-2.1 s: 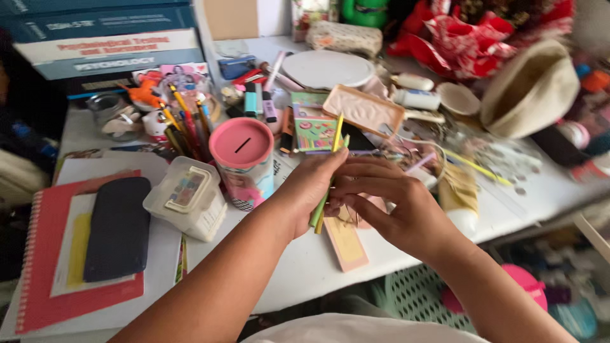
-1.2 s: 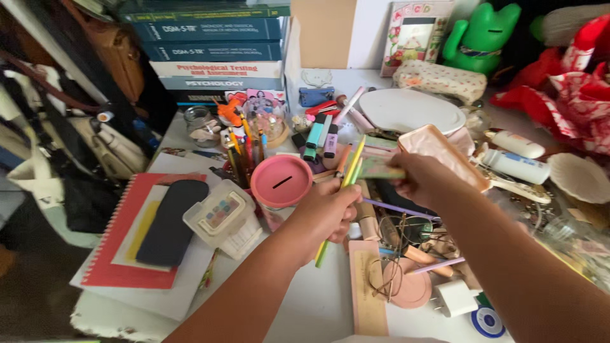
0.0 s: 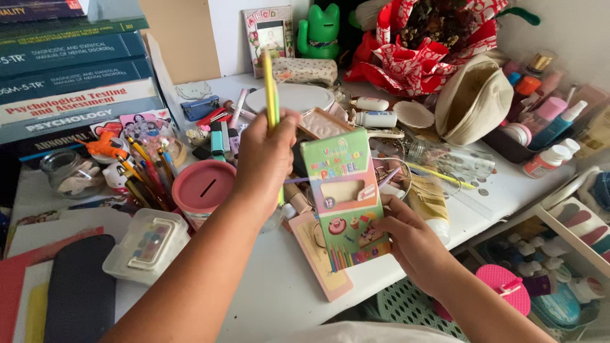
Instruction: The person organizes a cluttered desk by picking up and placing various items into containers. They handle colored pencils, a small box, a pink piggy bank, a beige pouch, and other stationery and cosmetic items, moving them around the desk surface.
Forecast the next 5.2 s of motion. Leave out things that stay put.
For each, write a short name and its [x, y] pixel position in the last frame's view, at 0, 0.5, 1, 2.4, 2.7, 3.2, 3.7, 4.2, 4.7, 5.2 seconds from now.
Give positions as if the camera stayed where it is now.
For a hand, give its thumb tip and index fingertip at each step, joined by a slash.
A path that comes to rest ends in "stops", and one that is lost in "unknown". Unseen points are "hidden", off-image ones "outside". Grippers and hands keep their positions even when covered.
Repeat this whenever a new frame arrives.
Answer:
bunch of yellow and green pencils: [274, 124] [290, 164] [284, 183] [290, 210] [302, 195] [329, 195] [354, 204] [344, 183] [337, 195] [332, 203]
green and pink colored pencil box: [345, 200] [322, 245] [330, 242] [316, 288] [329, 264] [322, 251] [315, 239] [311, 226] [308, 232] [307, 232]
left hand: [293, 118]/[298, 122] [314, 184]/[307, 188] [312, 172]/[313, 188] [318, 222]/[338, 227] [327, 220]/[340, 211] [326, 234]/[332, 222] [316, 269]/[307, 224] [299, 247]/[297, 228] [297, 254]/[296, 231] [296, 253]/[296, 233]
right hand: [376, 223]/[364, 204] [351, 190]/[345, 161] [346, 185]/[342, 181] [345, 257]/[334, 256] [351, 256]/[336, 246] [329, 217]/[316, 194] [352, 214]/[342, 205] [339, 199]/[333, 190] [330, 207]/[328, 190] [350, 180]/[331, 194]

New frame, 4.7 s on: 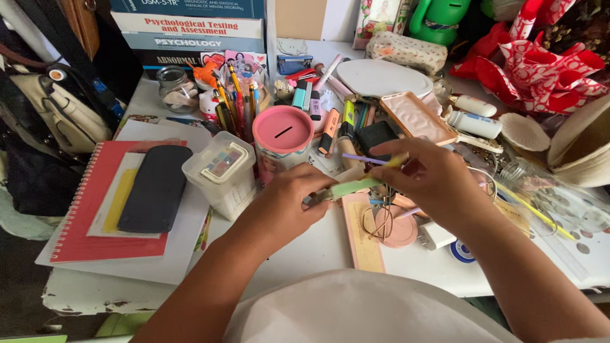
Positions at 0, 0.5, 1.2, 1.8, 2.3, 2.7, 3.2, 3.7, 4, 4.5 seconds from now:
green and pink colored pencil box: [347, 189] [346, 188] [339, 192] [348, 186] [356, 188] [357, 185] [359, 193] [351, 191] [341, 189] [336, 175]
purple pencil: [367, 160] [367, 160] [367, 160] [372, 154] [401, 117] [393, 166] [385, 176] [374, 189] hidden hidden
left hand: [330, 205]/[336, 185] [329, 205]/[335, 187] [313, 196]/[321, 184] [310, 205]/[351, 185] [323, 202]/[350, 186] [320, 194]/[344, 177] [332, 202]/[363, 188] [314, 199]/[341, 185] [303, 201]/[333, 184] [304, 182]/[326, 163]
right hand: [376, 175]/[379, 159] [406, 152]/[381, 163] [397, 192]/[388, 213] [375, 164]/[376, 151] [404, 104]/[394, 102] [417, 174]/[398, 173] [374, 192]/[379, 184] [381, 185]/[385, 182] [363, 184]/[362, 182] [371, 143]/[371, 142]

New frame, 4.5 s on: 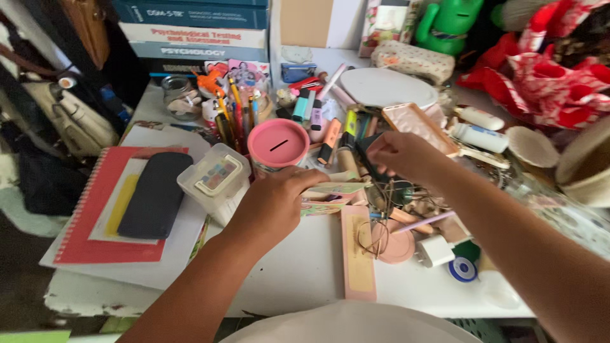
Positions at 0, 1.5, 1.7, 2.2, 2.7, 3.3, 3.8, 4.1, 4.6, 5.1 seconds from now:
green and pink colored pencil box: [332, 193] [348, 187] [350, 187] [341, 208] [343, 207] [340, 204] [341, 207] [346, 205] [351, 198] [356, 197]
bunch of teal and blue pencils: [366, 126] [398, 81] [434, 78] [385, 187] [386, 178] [353, 198] hidden hidden hidden hidden
left hand: [298, 199]/[322, 181] [310, 192]/[337, 172] [316, 194]/[336, 174] [316, 216]/[325, 196] [316, 216]/[314, 197] [319, 217]/[313, 201] [320, 218]/[315, 199] [321, 218]/[316, 202] [335, 214]/[330, 201] [350, 213]/[363, 196]
right hand: [373, 158]/[373, 157] [398, 81]/[389, 80] [420, 59]/[414, 69] [413, 190]/[398, 191] [410, 185]/[396, 178] [351, 222]/[342, 194] [349, 202]/[332, 202] [369, 182]/[355, 176] [392, 182]/[379, 184] [383, 198]/[381, 199]

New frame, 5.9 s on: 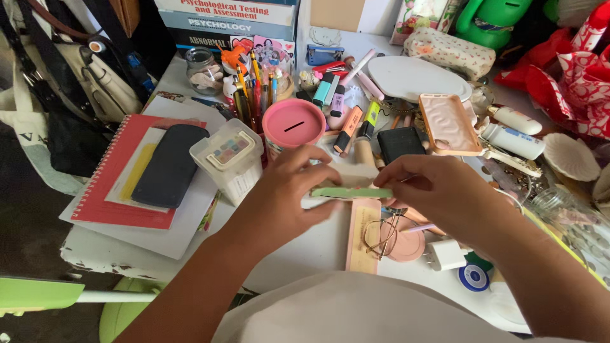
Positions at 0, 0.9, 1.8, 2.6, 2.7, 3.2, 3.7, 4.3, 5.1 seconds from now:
green and pink colored pencil box: [351, 189] [343, 196] [338, 200] [360, 204] [361, 203] [361, 199] [352, 196] [353, 199] [347, 196]
bunch of teal and blue pencils: hidden hidden [331, 165] [377, 172] [380, 171] [383, 165] [381, 159] [364, 158] hidden
left hand: [336, 207]/[334, 186] [324, 205]/[319, 190] [323, 196]/[307, 164] [333, 198]/[354, 174] [333, 199]/[359, 169] [340, 194]/[359, 165] [335, 193]/[345, 160] [331, 194]/[342, 165] [337, 195]/[332, 176]
right hand: [386, 188]/[377, 186] [351, 196]/[328, 186] [338, 161]/[331, 140] [389, 183]/[388, 186] [389, 184]/[398, 184] [399, 177]/[401, 173] [398, 151]/[384, 147] [363, 171]/[353, 163] [386, 154]/[377, 151]

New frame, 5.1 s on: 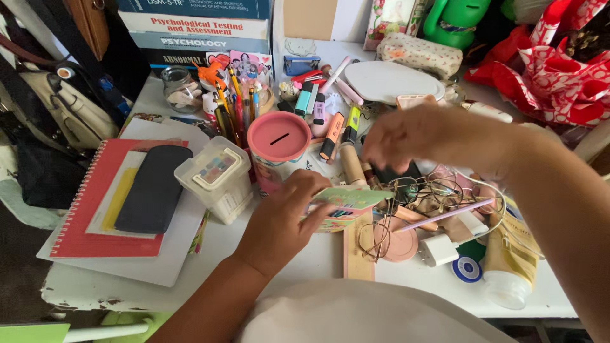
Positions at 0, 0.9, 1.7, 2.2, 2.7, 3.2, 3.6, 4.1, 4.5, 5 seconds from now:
green and pink colored pencil box: [343, 208] [333, 176] [336, 187] [337, 200] [341, 212] [335, 217] [328, 219] [331, 208] [333, 202] [337, 201]
orange pencil: hidden hidden [373, 125] [407, 105] [429, 154] [417, 142] [388, 145] [352, 152] [348, 150] [340, 158]
left hand: [333, 207]/[326, 189] [314, 178]/[310, 164] [314, 181]/[316, 164] [308, 186]/[315, 170] [312, 200]/[324, 186] [306, 205]/[317, 193] [302, 204]/[313, 194] [306, 198]/[315, 186] [310, 194]/[314, 177] [316, 198]/[317, 170]
right hand: [379, 163]/[369, 160] [374, 128]/[387, 117] [374, 111]/[376, 113] [412, 97]/[413, 97] [428, 123]/[413, 110] [392, 155]/[376, 165] [349, 179]/[339, 185] [327, 185]/[321, 169] [331, 175]/[329, 167] [325, 179]/[327, 170]

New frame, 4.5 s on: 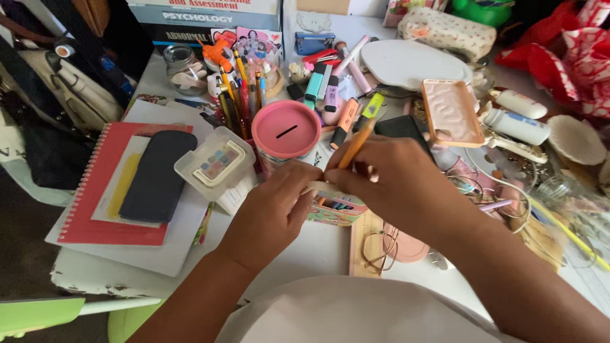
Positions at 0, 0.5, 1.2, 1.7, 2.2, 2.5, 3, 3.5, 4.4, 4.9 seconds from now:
green and pink colored pencil box: [335, 204] [340, 203] [335, 208] [339, 210] [334, 224] [334, 225] [333, 222] [333, 219] [335, 209] [333, 201]
orange pencil: [354, 149] [344, 158] hidden hidden hidden hidden hidden hidden hidden hidden
pale lilac pencil: [491, 206] [491, 206] [455, 215] [446, 215] [514, 81] [388, 162] [351, 186] [354, 179] hidden hidden
thin wire-frame eyeglasses: [381, 250] [381, 250] [381, 250] [381, 250] [381, 250] [381, 250] [381, 250] [381, 250] [376, 239] [413, 173]
left hand: [310, 195]/[315, 176] [316, 199]/[319, 168] [314, 201]/[315, 171] [319, 201]/[323, 174] [314, 219]/[309, 200] [313, 216]/[310, 198] [310, 213]/[310, 193] [312, 210]/[314, 186] [311, 201]/[311, 183] [310, 195]/[310, 176]
right hand: [333, 176]/[332, 166] [326, 182]/[329, 170] [455, 248]/[451, 223] [443, 214]/[439, 204] [484, 112]/[465, 114] [348, 198]/[341, 182] [345, 190]/[344, 176] [338, 197]/[336, 184] [395, 213]/[399, 199] [441, 162]/[444, 158]

